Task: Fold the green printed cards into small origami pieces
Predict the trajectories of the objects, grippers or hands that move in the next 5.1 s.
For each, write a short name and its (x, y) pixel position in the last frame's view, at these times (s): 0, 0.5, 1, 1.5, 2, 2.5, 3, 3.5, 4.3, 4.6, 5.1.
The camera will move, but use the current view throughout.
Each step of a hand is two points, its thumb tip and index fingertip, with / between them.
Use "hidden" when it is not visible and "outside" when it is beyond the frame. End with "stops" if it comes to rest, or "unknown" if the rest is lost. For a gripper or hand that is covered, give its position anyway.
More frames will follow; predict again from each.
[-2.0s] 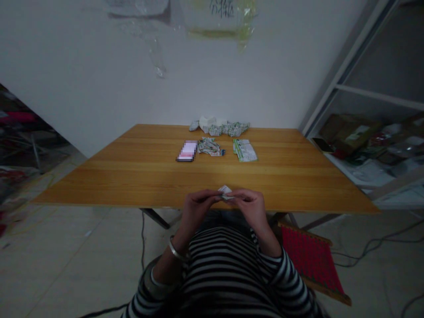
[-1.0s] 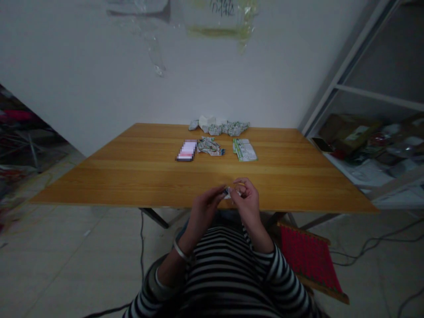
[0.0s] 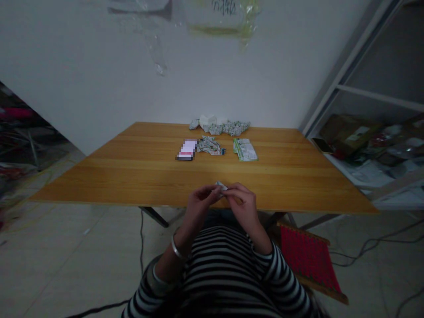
folded printed paper piece: (221, 187) (220, 192) (222, 190) (222, 191) (219, 186) (224, 193) (224, 196) (225, 194) (230, 195) (231, 198) (230, 201)
left hand: (221, 191)/(220, 189) (218, 192)/(220, 189) (222, 194)/(223, 187) (222, 192)/(225, 185) (208, 182)/(213, 181) (216, 190)/(218, 190) (214, 190)/(216, 194) (216, 191)/(217, 196) (225, 200)/(221, 199) (225, 205)/(226, 203) (222, 204)/(226, 206)
right hand: (227, 194)/(219, 196) (222, 191)/(219, 189) (221, 190)/(221, 190) (225, 190)/(223, 189) (234, 187)/(234, 189) (220, 207)/(224, 194) (222, 204)/(222, 192) (225, 201)/(222, 200) (225, 195)/(226, 193) (228, 207)/(228, 197) (229, 211)/(230, 206)

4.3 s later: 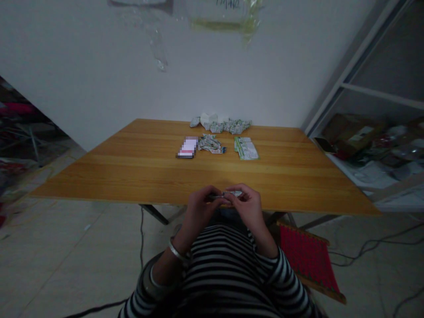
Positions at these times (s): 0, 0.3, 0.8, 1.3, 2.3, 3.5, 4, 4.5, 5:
folded printed paper piece: (231, 194) (232, 197) (230, 200) (229, 197) (225, 200) (230, 149) (227, 142) (221, 145) (221, 147)
left hand: (225, 200)/(222, 198) (225, 204)/(227, 202) (223, 204)/(226, 205) (225, 202)/(218, 202) (227, 195)/(218, 185) (211, 152)/(214, 145) (213, 153)/(215, 149) stops
right hand: (225, 194)/(227, 192) (229, 206)/(229, 196) (229, 210)/(231, 205) (229, 200)/(237, 202) (221, 199)/(221, 189) (232, 148)/(230, 150) (224, 142)/(223, 142) (225, 145)/(224, 146) (225, 147)/(223, 148)

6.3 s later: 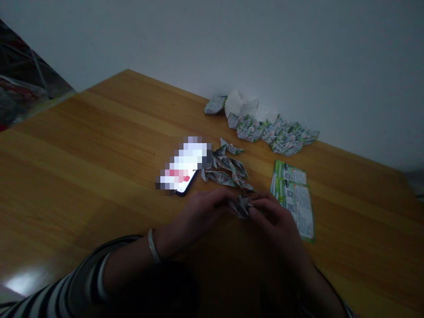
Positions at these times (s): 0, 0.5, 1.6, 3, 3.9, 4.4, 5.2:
folded printed paper piece: (244, 206) (252, 214) (253, 215) (240, 208) (208, 173) (209, 178) (215, 182)
folded printed paper piece: (244, 185) (244, 185) (244, 185) (244, 185) (245, 170) (227, 182) (222, 182)
left hand: (232, 208)/(237, 205) (233, 213)/(243, 210) (230, 213)/(245, 206) (240, 217)/(251, 205) (216, 179)/(221, 181) (217, 181)/(220, 168) (223, 187)/(223, 179)
right hand: (250, 208)/(247, 208) (253, 215)/(251, 219) (249, 218)/(244, 213) (237, 219)/(234, 220) (249, 177)/(245, 177) (226, 188)/(222, 184) (239, 185)/(232, 177)

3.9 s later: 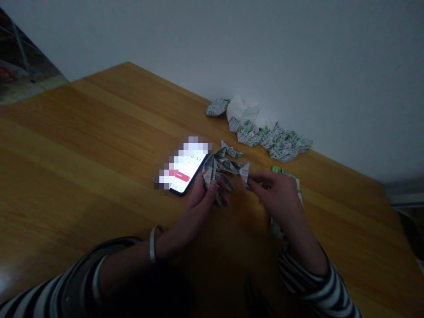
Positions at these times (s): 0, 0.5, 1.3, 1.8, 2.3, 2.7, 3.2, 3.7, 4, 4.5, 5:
folded printed paper piece: (210, 175) (211, 180) (216, 184) (186, 173) (185, 174) (184, 174) (205, 180) (206, 182) (207, 184) (211, 185) (212, 185)
folded printed paper piece: (244, 174) (228, 184) (223, 184) hidden hidden hidden hidden hidden hidden hidden hidden
folded green printed paper piece: (238, 170) (238, 170) (238, 170) (238, 170) (238, 170) (247, 157) (225, 180) (221, 181) (221, 183) (224, 184) (227, 185)
left hand: (218, 182)/(223, 183) (219, 184)/(221, 170) (224, 190)/(225, 182) (203, 174)/(197, 171) (201, 174)/(195, 170) (200, 174)/(196, 170) (217, 189)/(210, 168) (225, 196)/(212, 166) (227, 198)/(212, 165) (229, 202)/(215, 166) (230, 203)/(215, 165)
right hand: (248, 181)/(244, 180) (227, 191)/(223, 186) (240, 188)/(233, 180) (233, 182)/(229, 180) (250, 165)/(248, 164) (251, 157)/(251, 161) (225, 181)/(228, 185) (223, 186)/(226, 190) (223, 189)/(228, 191) (225, 189)/(227, 191) (227, 188)/(227, 190)

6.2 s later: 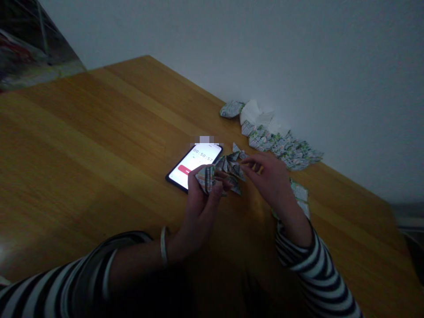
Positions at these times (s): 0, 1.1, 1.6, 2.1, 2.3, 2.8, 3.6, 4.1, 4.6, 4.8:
folded printed paper piece: (206, 178) (215, 184) (219, 184) (224, 187) (230, 193) (226, 202) (192, 175) (195, 176) (208, 184) (210, 186)
folded printed paper piece: (237, 170) (235, 181) (238, 181) (239, 186) hidden hidden hidden hidden hidden hidden
folded printed paper piece: (231, 185) (231, 185) (231, 185) (231, 185) (231, 185) (231, 185) (231, 185) (233, 170) (238, 179) (238, 182)
left hand: (220, 182)/(216, 173) (236, 199)/(222, 169) (239, 200)/(228, 170) (239, 199)/(234, 175) (241, 206)/(238, 181) (239, 214)/(234, 188) (208, 176)/(202, 172) (207, 177)/(207, 177) (217, 193)/(214, 172) (220, 195)/(217, 172)
right hand: (245, 167)/(243, 165) (232, 183)/(232, 185) (235, 183)/(231, 180) (236, 196)/(232, 193) (238, 200)/(228, 194) (233, 214)/(229, 214) (236, 176)/(238, 175) (242, 174)/(239, 177) (241, 186)/(235, 185) (241, 188)/(234, 186)

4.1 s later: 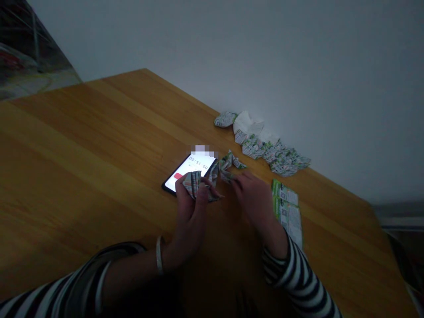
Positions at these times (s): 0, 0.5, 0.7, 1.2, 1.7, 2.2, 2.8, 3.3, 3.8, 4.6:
folded printed paper piece: (191, 184) (204, 191) (206, 193) (210, 193) (219, 198) (219, 198) (220, 200) (224, 199) (223, 220) (205, 196)
folded printed paper piece: (227, 177) (232, 186) (232, 189) (230, 189) (235, 196) (234, 197) (238, 199) hidden hidden hidden
folded printed paper piece: hidden hidden hidden hidden (211, 175) (211, 175) (211, 175) (211, 175) (211, 175) (236, 178)
left hand: (203, 185)/(203, 184) (213, 199)/(210, 180) (216, 201)/(212, 180) (219, 202)/(212, 178) (226, 207)/(222, 185) (227, 207)/(226, 188) (233, 214)/(227, 188) (234, 211)/(230, 188) (231, 232)/(225, 202) (214, 202)/(210, 184)
right hand: (236, 181)/(233, 184) (235, 192)/(229, 192) (235, 195)/(229, 193) (234, 196)/(227, 195) (238, 202)/(234, 207) (237, 204)/(232, 209) (237, 201)/(230, 206) (229, 206)/(223, 209) (229, 176)/(227, 175) (239, 180)/(236, 181)

